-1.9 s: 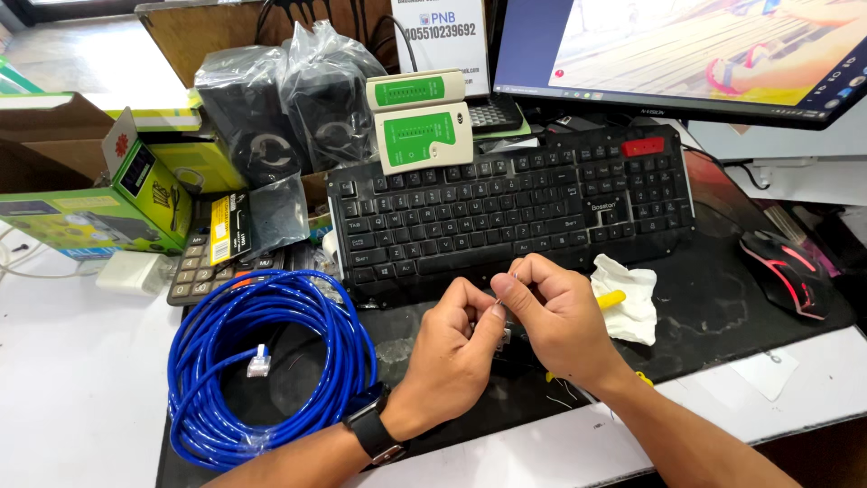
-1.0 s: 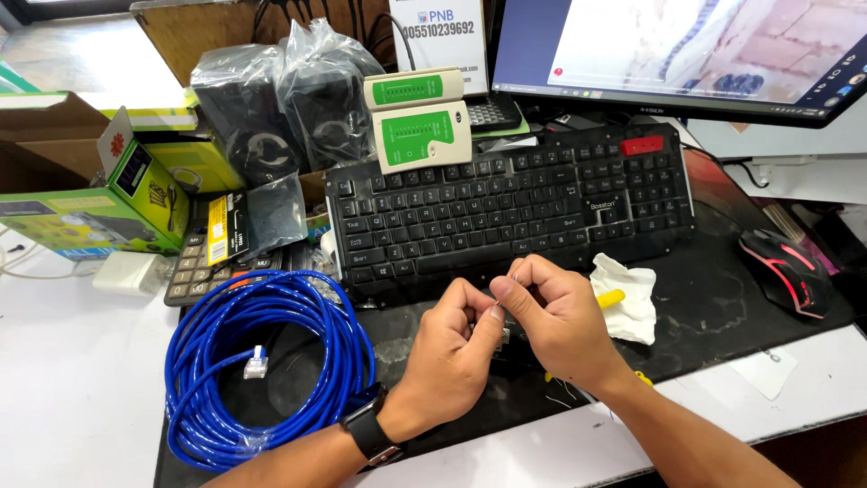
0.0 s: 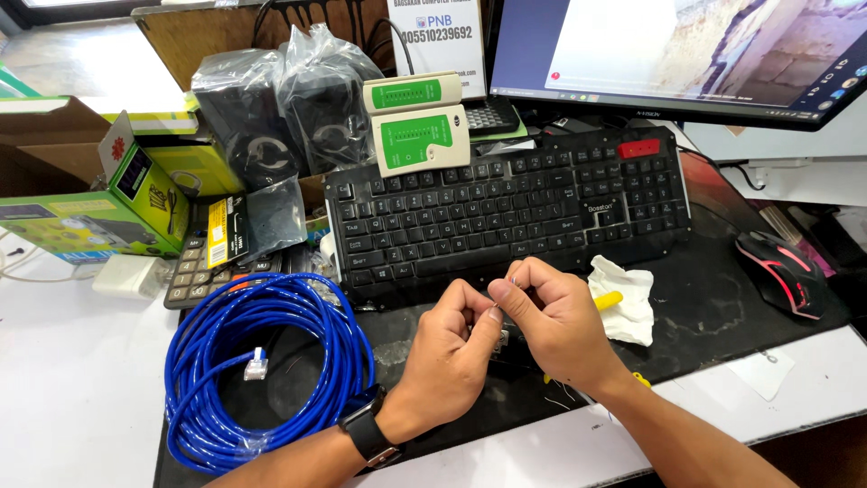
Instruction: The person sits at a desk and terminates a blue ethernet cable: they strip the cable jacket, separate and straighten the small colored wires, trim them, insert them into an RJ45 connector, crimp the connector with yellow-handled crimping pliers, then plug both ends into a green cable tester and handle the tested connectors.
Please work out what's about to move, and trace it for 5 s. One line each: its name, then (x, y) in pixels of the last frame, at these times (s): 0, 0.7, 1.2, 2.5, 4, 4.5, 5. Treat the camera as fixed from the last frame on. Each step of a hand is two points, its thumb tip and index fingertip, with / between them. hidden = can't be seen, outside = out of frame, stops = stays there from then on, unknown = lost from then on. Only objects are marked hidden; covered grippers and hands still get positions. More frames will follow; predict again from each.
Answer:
right hand: (499, 289)/(514, 307) (499, 290)/(516, 308) (498, 289)/(513, 307) (498, 290)/(512, 308) (516, 309)/(506, 302) stops

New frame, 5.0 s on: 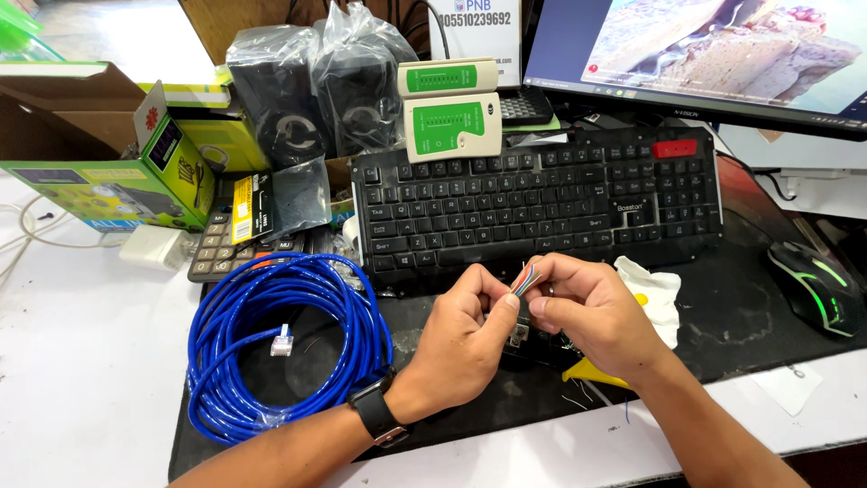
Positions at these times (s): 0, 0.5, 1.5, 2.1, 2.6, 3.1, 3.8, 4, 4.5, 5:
blue ethernet cable with stripped end: (518, 290) (517, 291) (504, 283) (501, 281) (506, 284) (511, 281) (511, 280) (509, 281) (509, 279) (513, 274)
left hand: (514, 299)/(509, 308) (515, 300)/(508, 309) (501, 291)/(497, 299) (502, 284)/(498, 296) (506, 291)/(498, 298) (512, 284)/(514, 288) (509, 282)/(510, 286) (508, 284)/(502, 296) stops
right hand: (535, 304)/(524, 296) (534, 308)/(524, 298) (532, 334)/(535, 292) (506, 272)/(515, 282) (512, 270)/(513, 290) (516, 267)/(523, 283) (517, 264)/(522, 282) (514, 266)/(522, 283) (515, 268)/(521, 282) (604, 407)/(564, 295)

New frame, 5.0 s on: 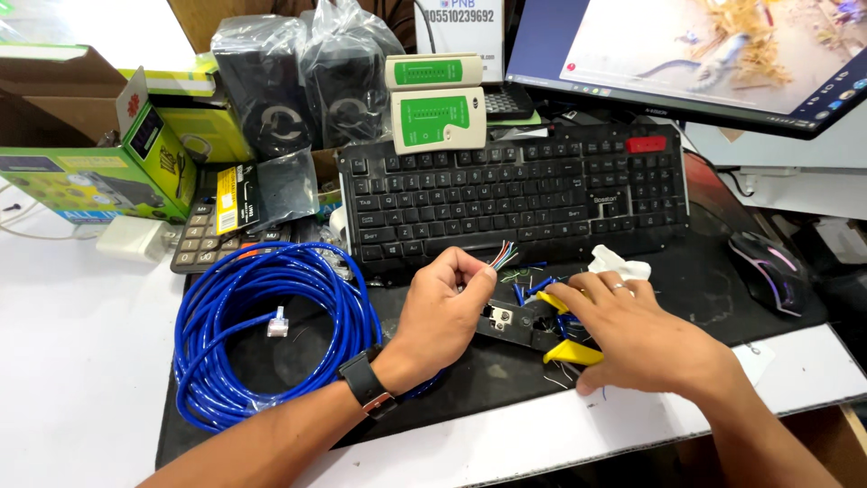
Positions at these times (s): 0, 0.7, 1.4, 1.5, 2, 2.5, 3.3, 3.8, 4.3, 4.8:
blue ethernet cable with stripped end: (496, 264) (507, 271) (518, 283) (517, 283) (515, 284) (514, 283) (511, 277) (511, 286) (513, 285) (502, 291)
yellow-handled crimping pliers: (542, 331) (579, 216) (540, 246) (537, 249) (526, 268) (523, 275) (518, 273) (519, 278) (524, 275) (517, 281)
left hand: (493, 272)/(489, 283) (502, 277)/(496, 288) (511, 288)/(505, 296) (510, 288)/(504, 296) (509, 290)/(507, 294) (506, 286)/(504, 291) (502, 274)/(500, 294) (502, 290)/(499, 293) (503, 286)/(508, 286) (503, 290)/(497, 300)
right hand: (581, 390)/(544, 285) (612, 254)/(562, 239) (573, 289)/(531, 267) (568, 293)/(531, 269) (539, 313)/(517, 296) (527, 322)/(514, 302) (518, 306)/(512, 296) (522, 319)/(510, 302) (520, 313)/(511, 298) (510, 320)/(509, 304)

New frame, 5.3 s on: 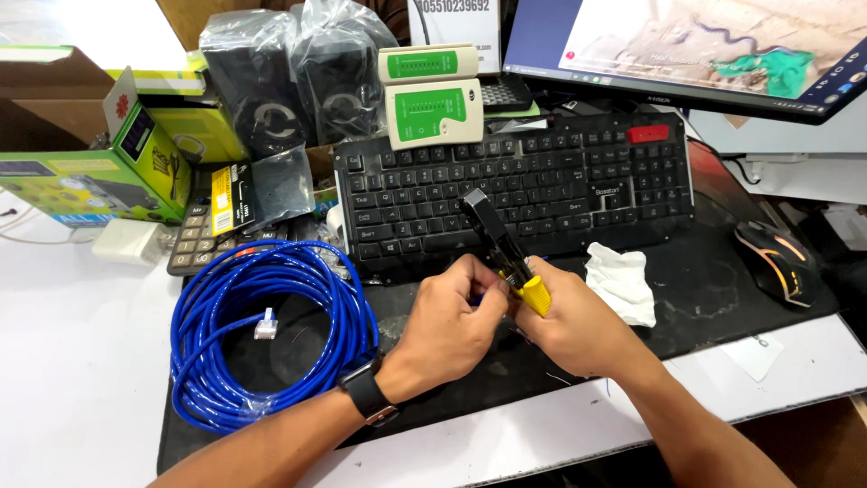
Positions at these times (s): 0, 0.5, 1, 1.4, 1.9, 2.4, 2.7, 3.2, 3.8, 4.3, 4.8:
blue ethernet cable with stripped end: (504, 283) (505, 282) (502, 275) (478, 265) (422, 259) (452, 282) (455, 286) (457, 289) (459, 291) (462, 296) (462, 300)
yellow-handled crimping pliers: (522, 277) (527, 270) (595, 280) (569, 319) (539, 333) stops
clear RJ45 connector: hidden hidden hidden hidden hidden (491, 269) (482, 274) (473, 283) (475, 284) (473, 289) (474, 294)
left hand: (503, 286)/(496, 293) (503, 288)/(493, 293) (501, 279)/(497, 289) (479, 268)/(476, 282) (422, 266)/(422, 273) (451, 291)/(445, 296) (454, 292)/(450, 300) (457, 297)/(455, 303) stops
right hand: (514, 309)/(512, 299) (516, 306)/(515, 298) (612, 336)/(600, 229) (573, 344)/(553, 281) (475, 292)/(455, 276) (499, 286)/(493, 270) (496, 281)/(485, 264) (490, 291)/(478, 271) (489, 291)/(480, 273) (488, 295)/(477, 281) (488, 296)/(480, 284)

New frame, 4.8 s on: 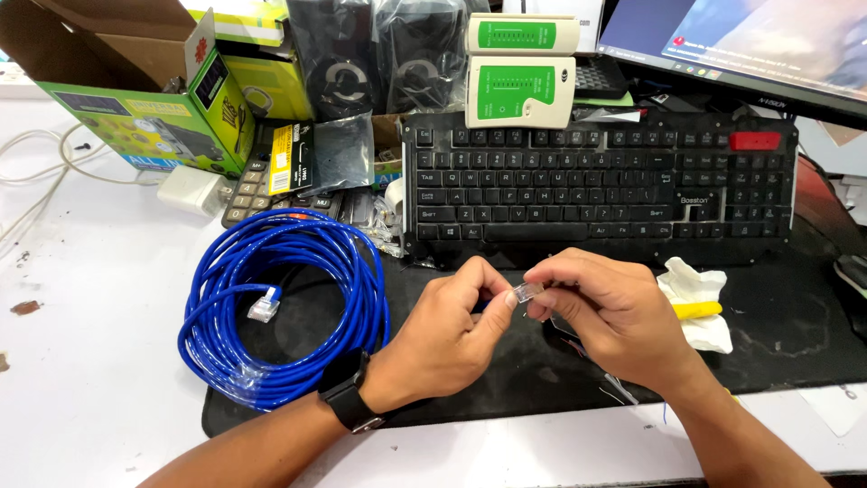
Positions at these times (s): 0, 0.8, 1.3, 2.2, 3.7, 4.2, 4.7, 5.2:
blue ethernet cable with stripped end: (513, 296) (517, 303) (516, 306) (517, 307) (517, 295) (508, 306) (510, 316) (504, 318)
left hand: (515, 297)/(505, 302) (517, 306)/(504, 282) (514, 310)/(500, 284) (512, 311)/(501, 298) (514, 302)/(512, 305) (513, 309)/(503, 316) (512, 323)/(504, 317) (507, 323)/(487, 324)
right hand: (542, 295)/(535, 282) (546, 298)/(535, 286) (545, 302)/(532, 286) (542, 305)/(533, 286) (556, 279)/(538, 288) (516, 302)/(521, 303) (524, 297)/(534, 299) (514, 306)/(523, 311)

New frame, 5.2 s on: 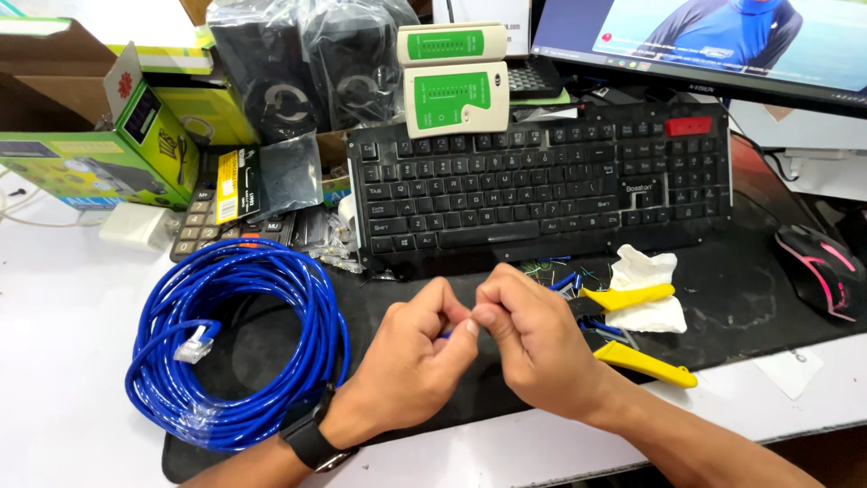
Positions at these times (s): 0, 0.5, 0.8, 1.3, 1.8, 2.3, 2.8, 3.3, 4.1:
blue ethernet cable with stripped end: (470, 321) (475, 314) (471, 317) (477, 304) (487, 312) (489, 313) (486, 315) (477, 300) (478, 296)
clear RJ45 connector: hidden hidden hidden (542, 255) hidden hidden hidden hidden (503, 277)
left hand: (474, 326)/(455, 329) (478, 322)/(462, 322) (474, 322)/(456, 330) (474, 311)/(465, 321) (483, 319)/(471, 329) (487, 319)/(472, 330) (490, 319)/(475, 325) (477, 304)/(465, 313) (475, 302)/(470, 308)
right hand: (479, 308)/(488, 312) (484, 296)/(491, 305) (482, 306)/(490, 314) (539, 274)/(519, 251) (518, 290)/(501, 296) (523, 286)/(504, 308) (496, 304)/(502, 302) (508, 292)/(501, 288) (515, 275)/(499, 267)

